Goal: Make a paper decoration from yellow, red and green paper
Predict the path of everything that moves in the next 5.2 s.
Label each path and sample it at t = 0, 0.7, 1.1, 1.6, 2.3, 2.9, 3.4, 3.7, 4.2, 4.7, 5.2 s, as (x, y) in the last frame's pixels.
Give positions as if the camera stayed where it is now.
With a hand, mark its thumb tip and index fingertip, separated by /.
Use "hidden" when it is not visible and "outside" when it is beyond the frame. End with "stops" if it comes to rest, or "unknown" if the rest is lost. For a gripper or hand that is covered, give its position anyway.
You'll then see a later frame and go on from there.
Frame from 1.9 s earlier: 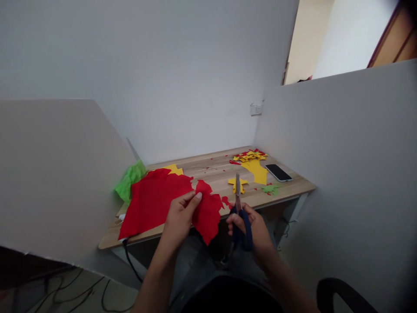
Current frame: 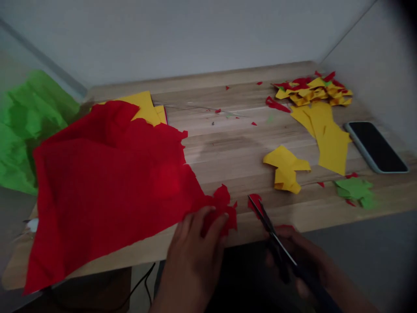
dark-handled scissors: (274, 237) (259, 263) (261, 273) (292, 255) (213, 181) (197, 166) stops
large red paper sheet: (108, 190) (108, 187) (109, 185) (109, 188) (98, 199) (140, 159) stops
red paper cutout: (218, 213) (215, 222) (214, 224) (212, 225) (196, 184) (295, 132) (288, 140) (286, 140) (287, 134) (279, 137) (295, 122)
folded yellow paper cutout: (286, 168) (286, 168) (286, 168) (286, 168) (286, 168) (286, 168) (286, 168) (291, 167) (306, 165) stops
left hand: (214, 233)/(222, 215) (206, 245)/(215, 237) (192, 260)/(204, 250) (189, 234)/(184, 216) (197, 179)/(194, 149) (272, 140)/(264, 142) (271, 158)/(277, 144) (274, 140)/(269, 126) (282, 139)/(273, 127) (286, 148)/(270, 125) (290, 148)/(268, 121)
right hand: (288, 285)/(265, 237) (269, 297)/(252, 263) (272, 312)/(254, 273) (295, 291)/(286, 248) (225, 176)/(214, 175) (304, 130)/(297, 134) (291, 134)/(295, 142) (294, 134)/(291, 144) (291, 134)/(289, 135) (298, 131)/(296, 124) (305, 127)/(315, 112)

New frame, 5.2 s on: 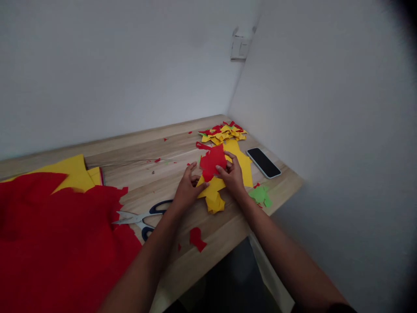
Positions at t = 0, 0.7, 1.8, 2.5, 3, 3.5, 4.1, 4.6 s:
large red paper sheet: (59, 243) (59, 243) (59, 243) (47, 259) (39, 270) stops
red paper cutout: (213, 163) (230, 165) (219, 167) (212, 179) (212, 182) (186, 164) stops
folded yellow paper cutout: (213, 195) (209, 195) (208, 204) stops
white hot glue gun: outside outside outside outside outside hidden (102, 275) (219, 220)
left hand: (211, 184)/(198, 164) (207, 181)/(209, 178) (203, 176)/(206, 164) unknown
right hand: (216, 167)/(223, 154) (223, 166)/(222, 169) (216, 170)/(216, 172) (214, 179)/(216, 170) (216, 180)/(217, 176) (223, 176)/(225, 168) outside (210, 246)/(199, 247)

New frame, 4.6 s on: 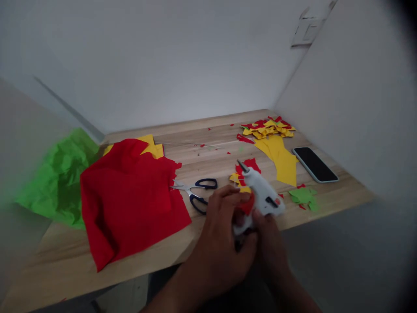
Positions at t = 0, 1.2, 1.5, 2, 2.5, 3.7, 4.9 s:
folded yellow paper cutout: (238, 182) (243, 188) stops
white hot glue gun: (262, 195) (281, 188) (264, 178) (255, 175) stops
left hand: (242, 226)/(240, 200) (235, 183)/(237, 173) (237, 187)/(236, 177) stops
right hand: (253, 211)/(240, 212) (272, 194)/(273, 205) (258, 183)/(266, 197) (252, 180)/(263, 196) (253, 180)/(267, 197) stops

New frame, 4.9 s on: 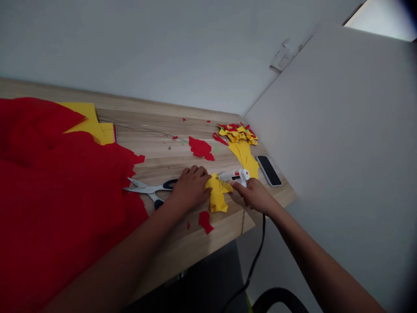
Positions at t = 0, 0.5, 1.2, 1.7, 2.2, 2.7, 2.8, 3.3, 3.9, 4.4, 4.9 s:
white hot glue gun: (235, 177) (235, 180) (238, 183) (254, 181) (253, 186) (258, 186) (249, 186) (249, 176) (248, 179) (250, 182) (246, 185)
right hand: (230, 182)/(245, 200) (229, 185)/(244, 203) (232, 190)/(247, 208) (250, 185)/(243, 193) (251, 217)/(244, 186) (251, 194)/(244, 198) (245, 192)/(243, 200) (242, 180)/(238, 186) (239, 183)/(233, 189) (240, 185)/(236, 186) (239, 187)/(235, 192)

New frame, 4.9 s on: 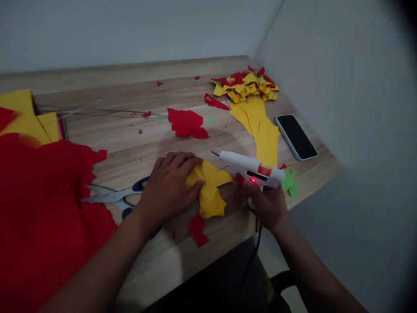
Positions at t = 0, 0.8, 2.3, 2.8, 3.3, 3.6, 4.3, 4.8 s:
folded yellow paper cutout: (209, 187) (197, 200) stops
white hot glue gun: (253, 171) (227, 170) (231, 180) (226, 175) (222, 169) (224, 167) (228, 177) (225, 175)
right hand: (241, 178)/(237, 182) (220, 182)/(235, 201) (224, 189)/(247, 216) (219, 185)/(243, 208) (215, 180)/(238, 201) (218, 177)/(239, 199) (220, 187)/(247, 213) (219, 185)/(243, 210)

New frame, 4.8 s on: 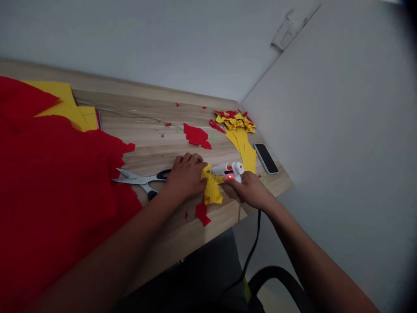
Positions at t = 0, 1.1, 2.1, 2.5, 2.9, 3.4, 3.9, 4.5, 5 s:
red paper cutout: (197, 136) (197, 136) (209, 149) (206, 158) (206, 157) (202, 156) (204, 154) (192, 139) (192, 139)
white hot glue gun: (229, 171) (247, 169) (260, 170) (261, 170) (261, 170) (261, 170) (249, 168) (253, 172) (235, 171)
left hand: (205, 178)/(207, 168) (205, 179)/(207, 162) (209, 153)/(208, 154) (201, 162)/(207, 163) (204, 171)/(211, 169) (209, 177)/(212, 168) (212, 172)/(209, 174) (196, 164)/(199, 161) (203, 183)/(200, 178)
right hand: (224, 178)/(239, 195) (245, 170)/(233, 179) (259, 172)/(245, 176) (260, 172)/(245, 175) (261, 172)/(246, 176) (259, 172)/(245, 176) (248, 171)/(236, 175) (248, 173)/(235, 181) (229, 178)/(232, 191)

